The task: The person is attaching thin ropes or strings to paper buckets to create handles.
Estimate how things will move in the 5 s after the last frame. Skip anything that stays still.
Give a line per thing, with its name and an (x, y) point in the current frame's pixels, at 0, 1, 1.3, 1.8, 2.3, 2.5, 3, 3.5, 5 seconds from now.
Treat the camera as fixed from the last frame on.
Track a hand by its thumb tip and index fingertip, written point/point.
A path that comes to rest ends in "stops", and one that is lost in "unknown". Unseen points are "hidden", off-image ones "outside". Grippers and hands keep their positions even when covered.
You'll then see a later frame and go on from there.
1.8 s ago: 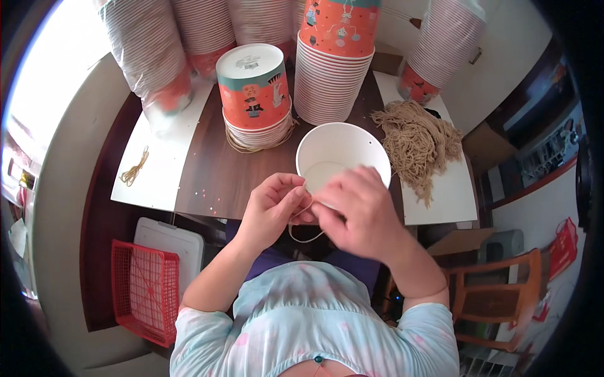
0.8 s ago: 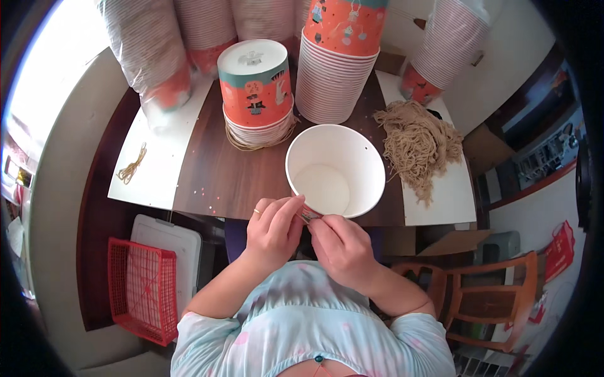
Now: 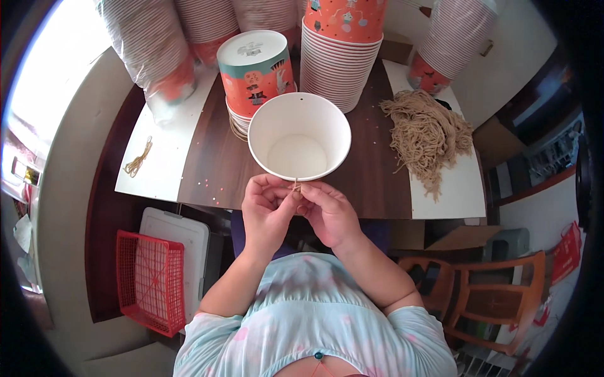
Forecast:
orange and teal paper bucket: (299, 139) (285, 144) (277, 149) (274, 152) (273, 158) (304, 157) (331, 170) (335, 157) (351, 171)
thin jute string: (296, 188) (299, 195) (300, 196) (285, 200) (307, 216) (301, 215) (319, 141) (315, 151) (355, 177)
left hand: (296, 190)/(284, 181) (296, 205)/(293, 201) (294, 207)/(291, 205) (298, 224)/(296, 226) (316, 244)/(318, 243) (257, 240)/(264, 238) (312, 128)/(308, 142) (300, 146)/(303, 158) (309, 151)/(310, 138)
right hand: (307, 186)/(296, 184) (311, 184)/(302, 188) (312, 179)/(317, 179) (296, 211)/(290, 201) (305, 201)/(303, 202) (343, 190)/(343, 191) (309, 156)/(293, 129) (344, 155)/(337, 118) (327, 139)/(329, 143)

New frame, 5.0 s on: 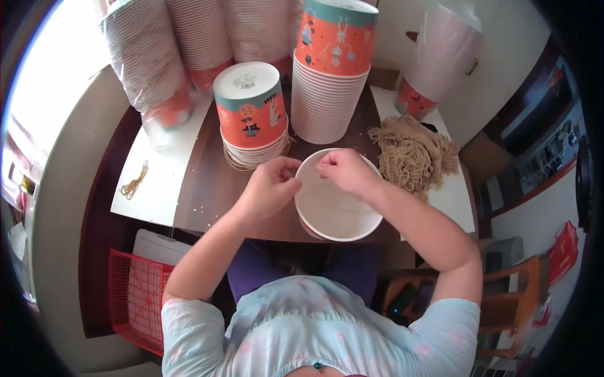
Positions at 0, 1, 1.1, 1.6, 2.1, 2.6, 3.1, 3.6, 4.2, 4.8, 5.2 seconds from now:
orange and teal paper bucket: (339, 198) (337, 209) (339, 205) (325, 184) (334, 205) (327, 185) (318, 191) (278, 180) (271, 178) (280, 177) (278, 176)
thin jute string: (343, 204) (312, 211) (311, 209) (308, 212) (292, 201) (284, 207) (304, 222) (270, 215) (278, 222) (279, 203) (281, 213)
left hand: (298, 180)/(300, 168) (290, 187)/(296, 183) (290, 192)/(295, 187) (277, 210)/(282, 214) (289, 211)/(300, 210) (282, 217)/(285, 215) (284, 234)/(281, 231) (280, 228)/(280, 227) (279, 231)/(277, 230) (281, 230)/(276, 226) (281, 233)/(284, 232)
right hand: (315, 168)/(318, 172) (301, 183)/(306, 189) (301, 186)/(306, 193) (331, 227)/(334, 208) (292, 199)/(298, 190) (301, 221)/(301, 216) (302, 247)/(301, 238) (294, 230)/(288, 222) (291, 219)/(283, 218) (289, 220)/(281, 218) (295, 218)/(288, 217)

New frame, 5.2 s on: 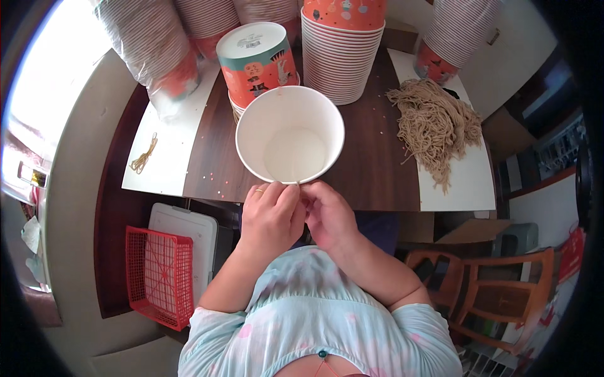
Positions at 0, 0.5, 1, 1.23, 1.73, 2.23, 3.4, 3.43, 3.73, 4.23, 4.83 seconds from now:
orange and teal paper bucket: (291, 138) (284, 129) (295, 129) (295, 135) (294, 136) (214, 98) (257, 63) stops
orange and teal paper bucket: (344, 13) (344, 13) (344, 13) (344, 13) (344, 13) (344, 13) outside outside hidden (340, 124) (328, 134)
thin jute string: (293, 176) (277, 156) (296, 146) (288, 150) (293, 143) (234, 118) (234, 118) (234, 118) hidden hidden hidden
left hand: (293, 197)/(295, 196) (285, 189)/(286, 191) (294, 170)/(293, 170) (289, 179)/(287, 185) (263, 175)/(278, 174) (187, 179)/(170, 113) (351, 49)/(294, 8) (358, 41)/outside (354, 33)/(317, 3) (319, 177)/(324, 164) (349, 219)/(351, 209)
right hand: (309, 182)/(301, 181) (303, 172)/(296, 175) (308, 184)/(314, 165) (307, 181)/(311, 178) (343, 105)/(350, 85) (313, 156)/(299, 60) outside outside unknown

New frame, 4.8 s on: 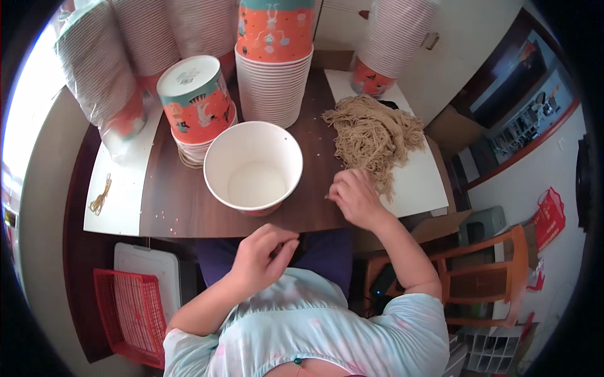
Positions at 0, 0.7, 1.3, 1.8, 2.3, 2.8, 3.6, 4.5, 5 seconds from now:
orange and teal paper bucket: (253, 169) (253, 169) (253, 169) (268, 164) (273, 180) (274, 179) (266, 169) (260, 163) (261, 162)
thin jute string: (328, 196) (334, 197) (336, 177) (342, 196) (318, 212) (318, 213) (245, 179) (250, 246) (248, 206)
left hand: (293, 242)/(292, 232) (292, 238)/(294, 240) (251, 176)/(250, 157) (227, 154)/(229, 136) (222, 159)/(230, 159) (228, 162)/(236, 155) (216, 186)/(219, 188) (249, 215)/(248, 198) (249, 216)/(246, 204)
right hand: (335, 198)/(335, 193) (304, 235)/(302, 231) (374, 175)/(376, 169) (316, 15)/(316, 23) (250, 157)/(253, 158) (247, 158)/(251, 161) (267, 219)/(268, 170) (267, 242)/(262, 235) (261, 204)/(264, 200)

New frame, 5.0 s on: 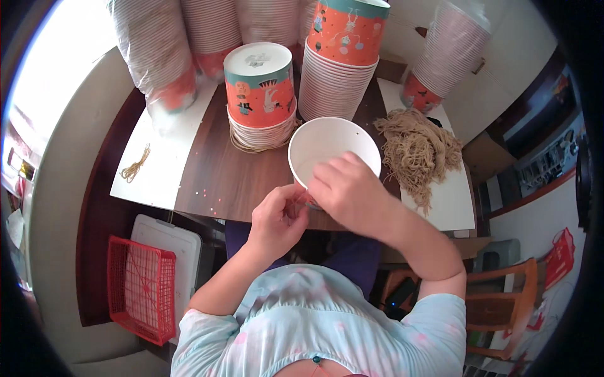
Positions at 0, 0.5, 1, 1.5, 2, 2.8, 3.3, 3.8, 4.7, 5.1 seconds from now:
orange and teal paper bucket: (333, 156) (329, 161) (317, 159) (268, 159) (282, 158) (284, 153) (286, 155) (284, 160) stops
thin jute string: (306, 196) (296, 198) (301, 200) (296, 216) (274, 198) (271, 193) (277, 195) (287, 172) (317, 255) (329, 225)
left hand: (302, 206)/(303, 194) (296, 190)/(288, 182) (299, 207)/(301, 207) (287, 216)/(290, 210) (267, 209)/(269, 207) (267, 199)/(273, 199) (277, 203)/(282, 201) (268, 207)/(288, 206) (300, 234)/(299, 231) (271, 234)/(273, 226)
right hand: (321, 196)/(324, 193) (316, 213)/(318, 214) (312, 211)/(316, 212) (321, 214)/(323, 203) (302, 196)/(301, 183) (289, 182)/(289, 182) (288, 194)/(288, 192) (301, 151)/(298, 150) (322, 231)/(314, 224) (344, 220)/(342, 218)

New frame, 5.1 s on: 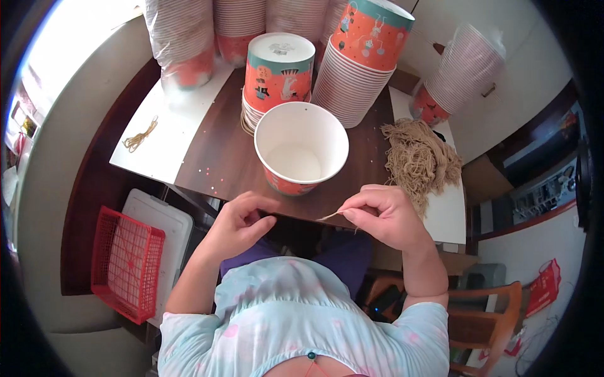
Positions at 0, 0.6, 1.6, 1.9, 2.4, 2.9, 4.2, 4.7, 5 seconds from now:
orange and teal paper bucket: (300, 149) (300, 149) (300, 149) (300, 149) (300, 149) (300, 149) (299, 143) (323, 155) (334, 155)
thin jute string: (333, 215) (334, 220) (352, 217) (348, 215) (345, 226) (329, 233) (346, 195) (350, 193) (356, 200)
left hand: (272, 219)/(274, 211) (298, 237)/(301, 234) (337, 233)/(345, 229) (318, 228)/(324, 233) (308, 227)/(313, 234) (311, 228)/(315, 237) (277, 182)/(285, 167) (275, 164)/(282, 162) (272, 168)/(284, 146)
right hand: (349, 212)/(346, 209) (367, 211)/(367, 209) (363, 209)/(364, 210) (374, 202)/(375, 203) (367, 214)/(366, 211) (318, 239)/(312, 224) (316, 169)/(315, 167) (302, 172)/(302, 173) (304, 173)/(303, 174)

